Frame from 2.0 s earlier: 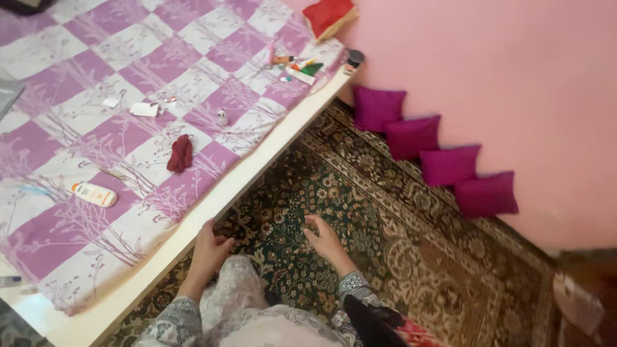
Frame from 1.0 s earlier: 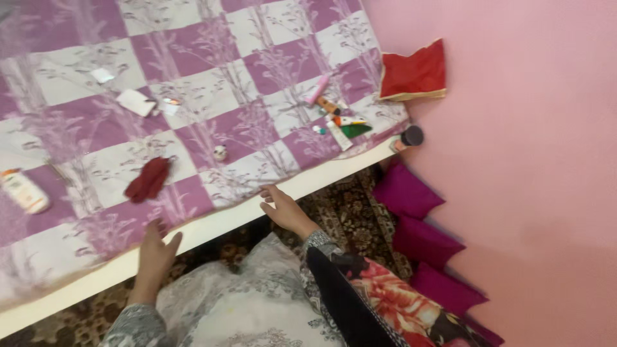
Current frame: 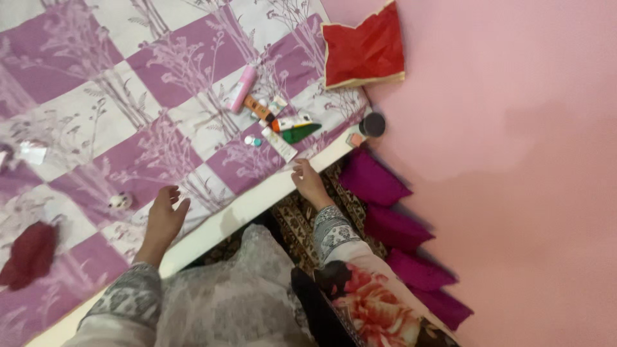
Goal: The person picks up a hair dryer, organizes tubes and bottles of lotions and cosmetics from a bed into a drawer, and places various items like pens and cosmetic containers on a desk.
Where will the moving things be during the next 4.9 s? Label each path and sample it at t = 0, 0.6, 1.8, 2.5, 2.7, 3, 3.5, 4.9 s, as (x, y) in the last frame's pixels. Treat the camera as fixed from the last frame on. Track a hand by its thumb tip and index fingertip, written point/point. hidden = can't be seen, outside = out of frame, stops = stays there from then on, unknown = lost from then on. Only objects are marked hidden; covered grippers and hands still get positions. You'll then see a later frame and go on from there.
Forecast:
pink cylindrical bottle: (241, 89) (241, 89) (134, 321) outside outside outside outside hidden
yellow and white tube with orange cap: (290, 123) (290, 122) (218, 211) outside outside outside outside hidden
left hand: (187, 201)/(175, 188) (233, 119)/(221, 103) (183, 303)/(149, 298) outside outside outside outside unknown
right hand: (293, 175)/(297, 161) (297, 130)/(290, 114) (230, 224)/(231, 203) outside outside outside outside unknown

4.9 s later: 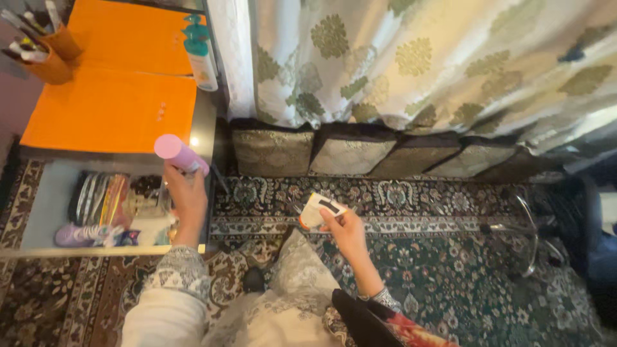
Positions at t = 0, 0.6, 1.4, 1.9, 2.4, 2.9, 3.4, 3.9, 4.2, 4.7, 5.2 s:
pink cylindrical bottle: (181, 156) (176, 70) (175, 54) stops
yellow and white tube with orange cap: (320, 211) (293, 133) (266, 102) (226, 77) (153, 81) (162, 56) (177, 62) (179, 65) (152, 58) (154, 54) (162, 67)
left hand: (201, 170)/(175, 157) (193, 90)/(176, 84) (191, 77)/(178, 67) (217, 115)/(213, 93) (166, 95)/(154, 91) (116, 163)/(127, 161) (119, 167)/(129, 164) (102, 157)/(115, 156) (114, 159)/(125, 157) (105, 164)/(118, 161) (119, 157)/(122, 151)
right hand: (324, 213)/(325, 208) (291, 130)/(288, 127) (267, 106)/(269, 103) (225, 78)/(224, 78) (237, 93)/(243, 86) (266, 123)/(272, 126) (257, 110)/(259, 111) (258, 120)/(258, 120) stops

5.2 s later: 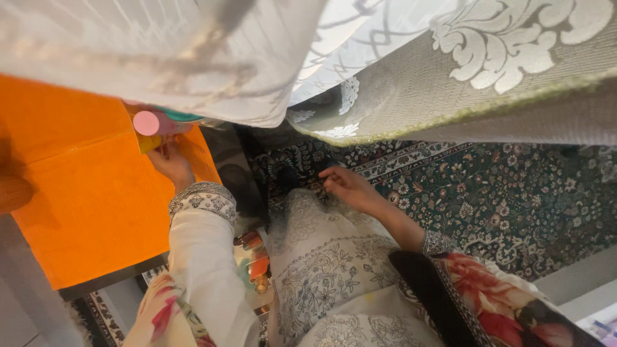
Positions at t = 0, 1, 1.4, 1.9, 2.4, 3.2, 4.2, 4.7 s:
left hand: (170, 255)/(163, 240) (329, 176)/(312, 151) (449, 254)/(459, 227) outside/(531, 334) outside outside outside outside
right hand: (326, 183)/(321, 175) (425, 223)/(422, 209) (486, 334)/(502, 328) outside outside outside outside outside

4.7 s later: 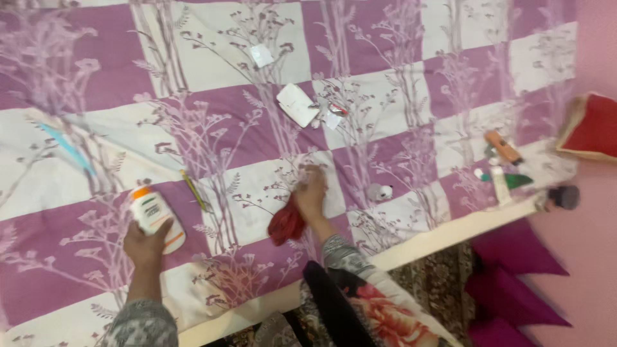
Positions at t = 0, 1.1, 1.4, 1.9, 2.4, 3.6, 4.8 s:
white sunscreen bottle with orange cap: (157, 220) (142, 277) (145, 274) outside outside hidden hidden
yellow and black pencil: (194, 191) (75, 141) (66, 178) outside outside hidden hidden
light blue pen: (67, 147) (58, 140) (55, 157) outside outside hidden hidden
left hand: (174, 222)/(154, 220) (160, 271)/(153, 266) (164, 266)/(158, 263) outside outside unknown
right hand: (302, 184)/(304, 169) (86, 159)/(99, 148) (77, 190)/(84, 197) outside outside unknown

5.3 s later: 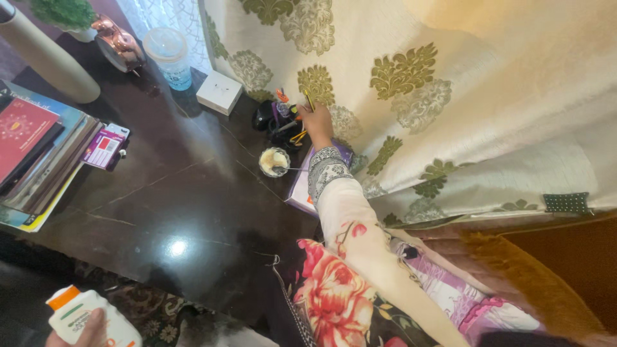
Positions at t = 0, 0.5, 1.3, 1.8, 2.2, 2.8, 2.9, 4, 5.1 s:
white sunscreen bottle with orange cap: (94, 320) (95, 332) outside outside outside hidden hidden hidden hidden
left hand: (98, 308)/(93, 304) (101, 322)/(94, 316) outside outside outside outside unknown
right hand: (300, 108)/(307, 111) (312, 88)/(309, 92) (108, 318)/(108, 295) outside unknown

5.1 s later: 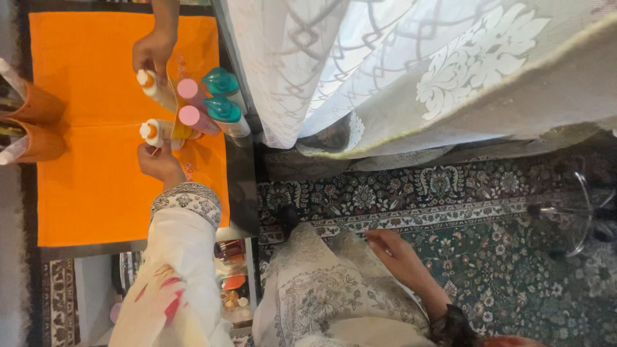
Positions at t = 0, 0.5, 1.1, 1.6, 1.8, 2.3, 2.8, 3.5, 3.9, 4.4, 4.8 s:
left hand: (166, 139)/(155, 141) (178, 147)/(153, 143) (335, 238)/(337, 232) outside/(469, 340) outside outside outside outside outside outside outside
right hand: (374, 246)/(368, 234) (367, 248)/(363, 238) outside/(430, 337) outside outside outside outside outside outside outside outside

